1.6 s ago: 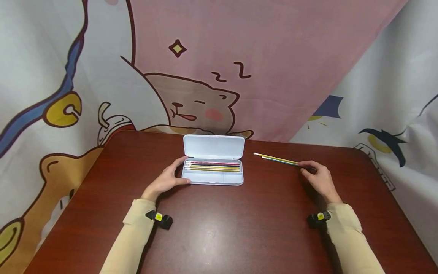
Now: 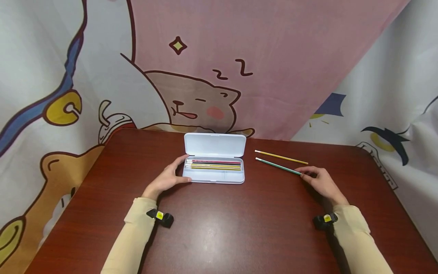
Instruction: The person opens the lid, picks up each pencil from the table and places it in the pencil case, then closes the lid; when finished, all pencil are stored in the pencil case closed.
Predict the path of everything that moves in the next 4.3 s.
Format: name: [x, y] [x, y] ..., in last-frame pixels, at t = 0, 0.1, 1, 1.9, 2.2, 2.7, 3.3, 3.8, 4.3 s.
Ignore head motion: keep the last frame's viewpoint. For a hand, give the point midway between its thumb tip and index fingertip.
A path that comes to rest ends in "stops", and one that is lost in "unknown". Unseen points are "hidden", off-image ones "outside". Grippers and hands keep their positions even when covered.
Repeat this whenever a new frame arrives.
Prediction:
green striped pencil: [281, 167] [281, 167] [269, 167] [253, 166] [244, 164] [220, 165] [213, 166] stops
right hand: [304, 173] [303, 173] [294, 172] [276, 169] [265, 167] [245, 164] [237, 166] [237, 165] [254, 164]

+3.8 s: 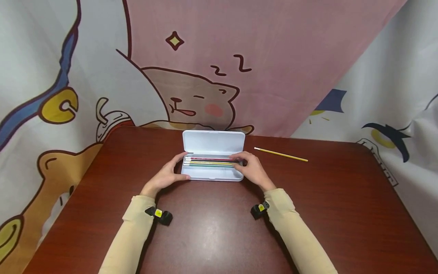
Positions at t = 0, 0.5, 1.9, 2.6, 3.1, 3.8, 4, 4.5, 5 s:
yellow striped pencil: [281, 155] [281, 155] [281, 155] [282, 155] [280, 157] [282, 157] [283, 157] [279, 160] [268, 163]
right hand: [236, 163] [253, 162] [302, 161] [308, 159] [305, 163] [306, 167] [306, 167] [303, 168] [295, 170]

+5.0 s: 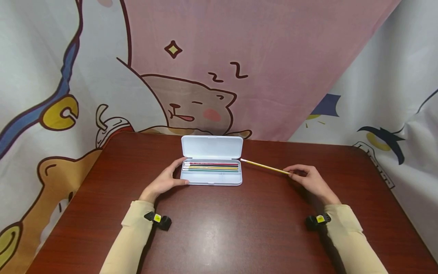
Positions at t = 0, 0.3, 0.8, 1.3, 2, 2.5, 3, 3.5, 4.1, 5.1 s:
yellow striped pencil: [266, 167] [260, 168] [247, 167] [233, 164] [214, 164] [210, 165] stops
right hand: [292, 173] [286, 173] [272, 170] [257, 166] [239, 166] [233, 166] [239, 164] [251, 149] [247, 148] [251, 162]

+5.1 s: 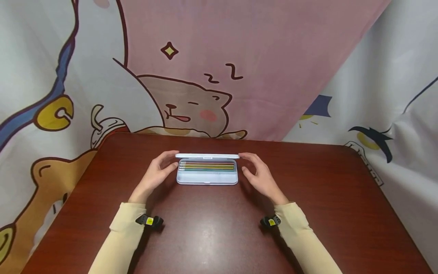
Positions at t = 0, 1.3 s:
white pencil case lid: [207, 156] [207, 169]
left hand: [182, 158] [185, 175]
right hand: [246, 162] [237, 177]

